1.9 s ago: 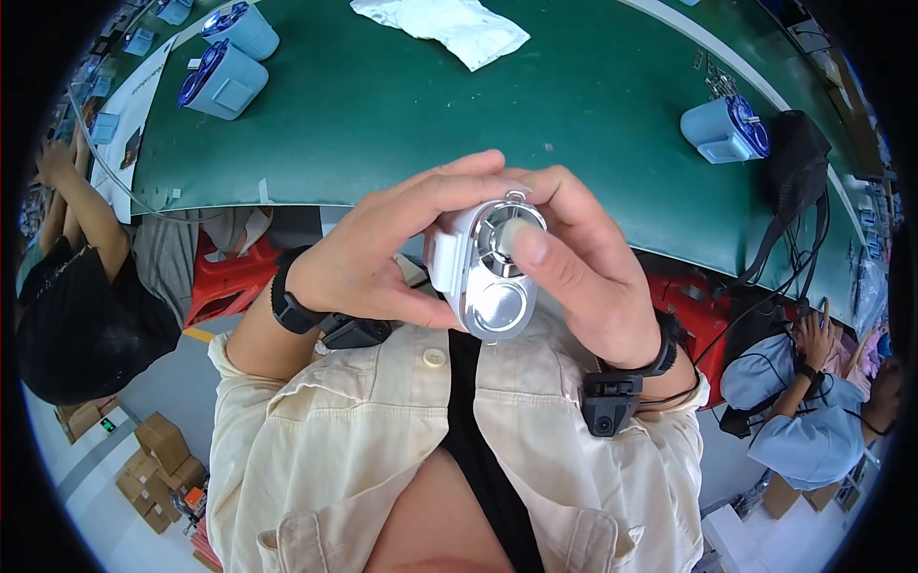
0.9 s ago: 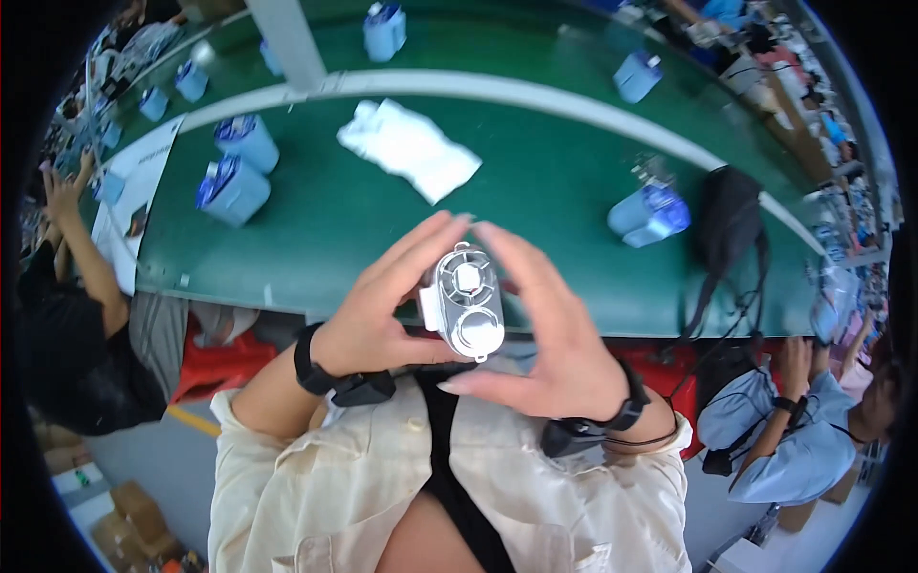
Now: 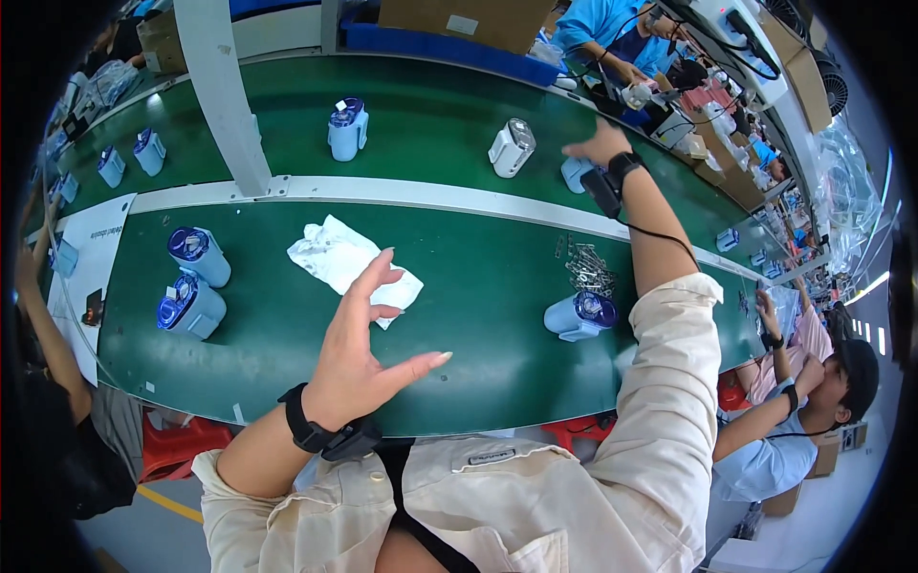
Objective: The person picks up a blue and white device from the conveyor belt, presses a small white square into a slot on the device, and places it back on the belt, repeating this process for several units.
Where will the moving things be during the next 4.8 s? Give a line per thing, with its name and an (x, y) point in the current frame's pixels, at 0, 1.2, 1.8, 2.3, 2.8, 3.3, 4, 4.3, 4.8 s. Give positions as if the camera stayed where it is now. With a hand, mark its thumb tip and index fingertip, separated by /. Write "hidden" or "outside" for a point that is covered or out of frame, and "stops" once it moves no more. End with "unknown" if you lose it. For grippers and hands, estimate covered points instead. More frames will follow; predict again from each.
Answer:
light blue device with purple top: (577, 173) (414, 439) (433, 442) (430, 436) (427, 441) (418, 448) (420, 461) (424, 466) (417, 454)
left hand: (437, 358)/(387, 251) (447, 516)/(414, 411) (457, 499)/(410, 413) (448, 461)/(399, 419) (449, 456)/(405, 428) (456, 470)/(398, 431) (464, 467)/(407, 447) (461, 464)/(407, 444) (462, 470)/(398, 419)
right hand: (568, 150)/(593, 125) (469, 491)/(454, 472) (475, 472)/(470, 456) (477, 470)/(474, 460) (476, 460)/(476, 451) (486, 458)/(480, 427) (456, 465)/(409, 430) (457, 468)/(413, 439) (461, 453)/(407, 409)

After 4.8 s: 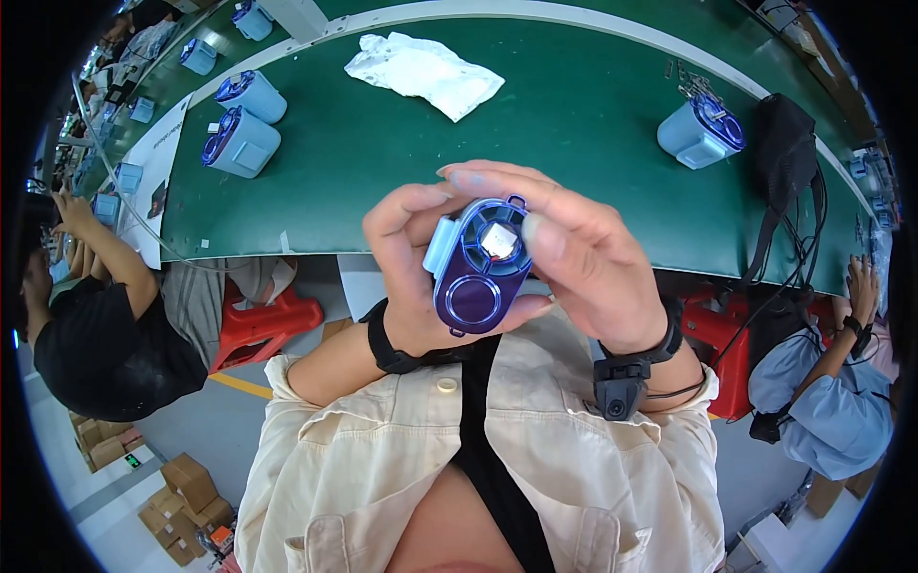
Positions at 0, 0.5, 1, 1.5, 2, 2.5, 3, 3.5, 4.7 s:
light blue device with purple top: (478, 265) (490, 269) (502, 229) outside outside outside outside hidden hidden
light blue device with purple top: (700, 132) (700, 132) (700, 132) (700, 132) (700, 132) (580, 224) (495, 276) (495, 289) (530, 208)
left hand: (541, 305)/(443, 190) (537, 291)/(439, 183) (549, 264)/(442, 158) (517, 208)/(414, 106) (482, 191)/(397, 104) (581, 263)/(556, 147) (534, 336)/(480, 202) (533, 356)/(488, 217) (565, 290)/(502, 151)
right hand: (532, 243)/(461, 183) (498, 293)/(462, 189) (505, 294)/(495, 142) outside (702, 90)/(693, 35) (577, 219)/(582, 167) (555, 258)/(546, 222) (552, 271)/(544, 240) (568, 174)/(515, 130)

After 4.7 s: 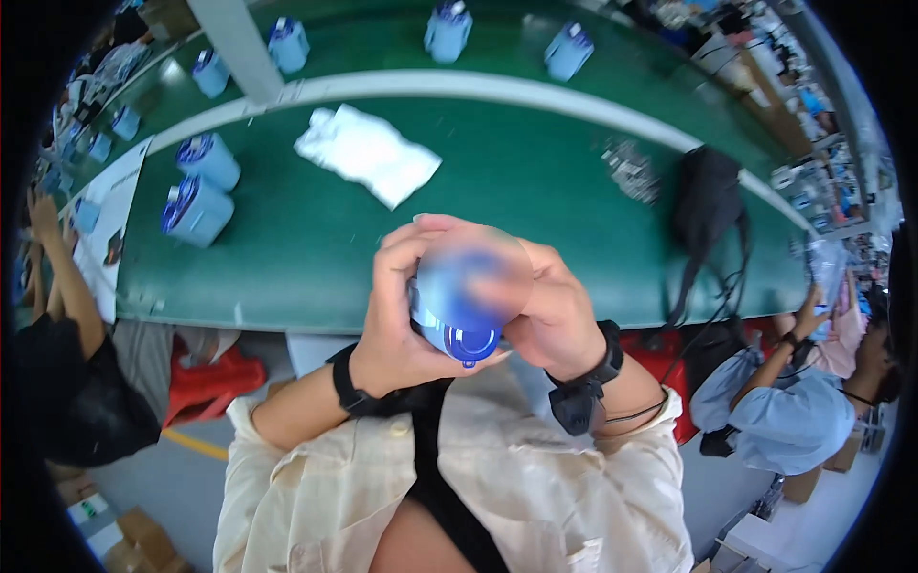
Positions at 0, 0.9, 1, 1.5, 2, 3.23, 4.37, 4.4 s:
light blue device with purple top: (459, 304) (645, 70) (652, 75) (699, 111) stops
light blue device with purple top: (568, 52) (568, 52) (568, 52) (443, 279) (453, 323) (453, 336) (456, 310) (457, 304)
left hand: (495, 359)/(436, 244) (441, 297)/(364, 193) (441, 293)/(364, 190) (468, 324)/(389, 193) (469, 335)/(392, 239) (476, 332)/(427, 262) (487, 336)/(420, 238) (488, 336)/(421, 235)
right hand: (492, 269)/(447, 225) (580, 56)/(603, 42) (590, 58)/(605, 25) (477, 303)/(452, 219) (464, 321)/(463, 302) (469, 325)/(441, 280) (430, 381)/(451, 233) (430, 374)/(451, 228)

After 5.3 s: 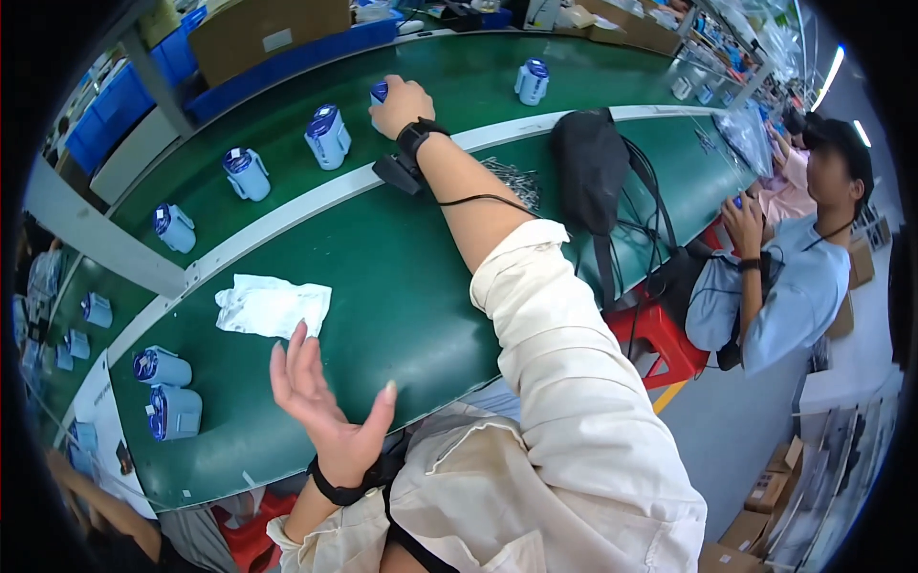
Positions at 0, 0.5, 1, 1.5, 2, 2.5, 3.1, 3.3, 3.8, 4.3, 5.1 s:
light blue device with purple top: (382, 97) (544, 221) (432, 433) (366, 487) (357, 465) (365, 474) (371, 462) (383, 459) (395, 460) (379, 452) (386, 466)
left hand: (388, 389)/(283, 343) (379, 380)/(274, 345) (447, 449)/(365, 341) (428, 494)/(354, 416) (395, 442)/(311, 422) (396, 446)/(326, 428) (390, 438)/(328, 417) (410, 447)/(338, 410) (412, 452)/(358, 410) (400, 443)/(332, 411) (414, 448)/(349, 415)
right hand: (380, 105)/(404, 79) (534, 231)/(556, 160) (459, 433)/(406, 329) (394, 454)/(374, 439) (370, 440)/(372, 428) (407, 463)/(378, 452) (403, 440)/(382, 433) (409, 442)/(388, 434) (421, 445)/(403, 436) (423, 443)/(381, 438) (391, 466)/(346, 435)

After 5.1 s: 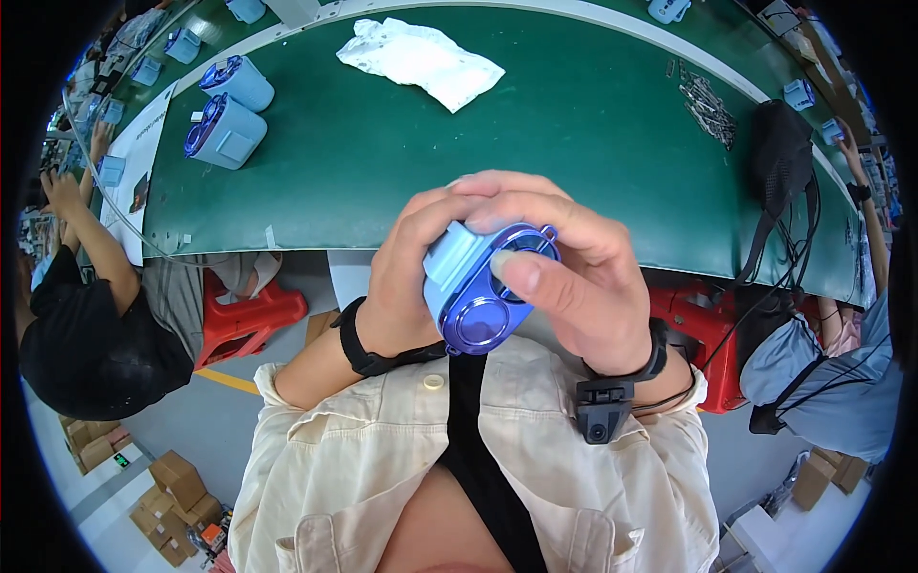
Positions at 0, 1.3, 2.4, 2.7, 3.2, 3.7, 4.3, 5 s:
light blue device with purple top: (485, 285) (472, 257) outside outside outside stops
light blue device with purple top: outside outside outside outside outside (471, 244) (468, 238) (454, 239)
left hand: (505, 288)/(472, 198) (507, 297)/(451, 197) (471, 187)/(369, 97) unknown
right hand: (515, 281)/(468, 212) (503, 209)/(446, 190) outside outside outside (542, 242)/(505, 147) (510, 200)/(519, 199) (483, 247)/(477, 196)

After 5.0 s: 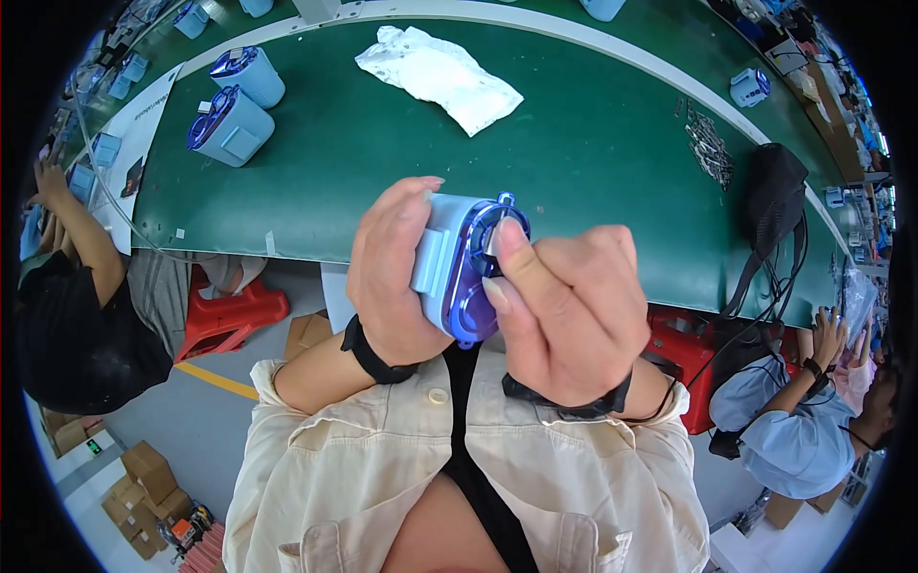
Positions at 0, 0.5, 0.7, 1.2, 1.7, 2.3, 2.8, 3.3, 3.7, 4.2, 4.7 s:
light blue device with purple top: (468, 268) (459, 268) (466, 272) (465, 286) (450, 238) (470, 222) (521, 185) (706, 59) (710, 57) (729, 48) (729, 48)
light blue device with purple top: (602, 7) (602, 7) (602, 7) (602, 7) (602, 7) (602, 7) (602, 7) (602, 7) outside (511, 259) (493, 262)
left hand: (485, 255)/(417, 182) (508, 285)/(420, 183) (494, 268)/(424, 198) (483, 262)/(421, 204) (509, 260)/(415, 165) (516, 250)/(506, 203) (532, 258)/(493, 137) (480, 224)/(389, 121) (472, 220)/(398, 126) (536, 322)/(479, 107) (515, 313)/(425, 156)
right hand: (500, 281)/(504, 234) (498, 249)/(457, 181) (492, 258)/(440, 209) (484, 247)/(437, 205) (465, 275)/(460, 147) (438, 303)/(484, 121) (478, 266)/(520, 110) (699, 48)/(722, 45) (668, 35)/(702, 8) (551, 276)/(491, 154) (515, 256)/(526, 231)

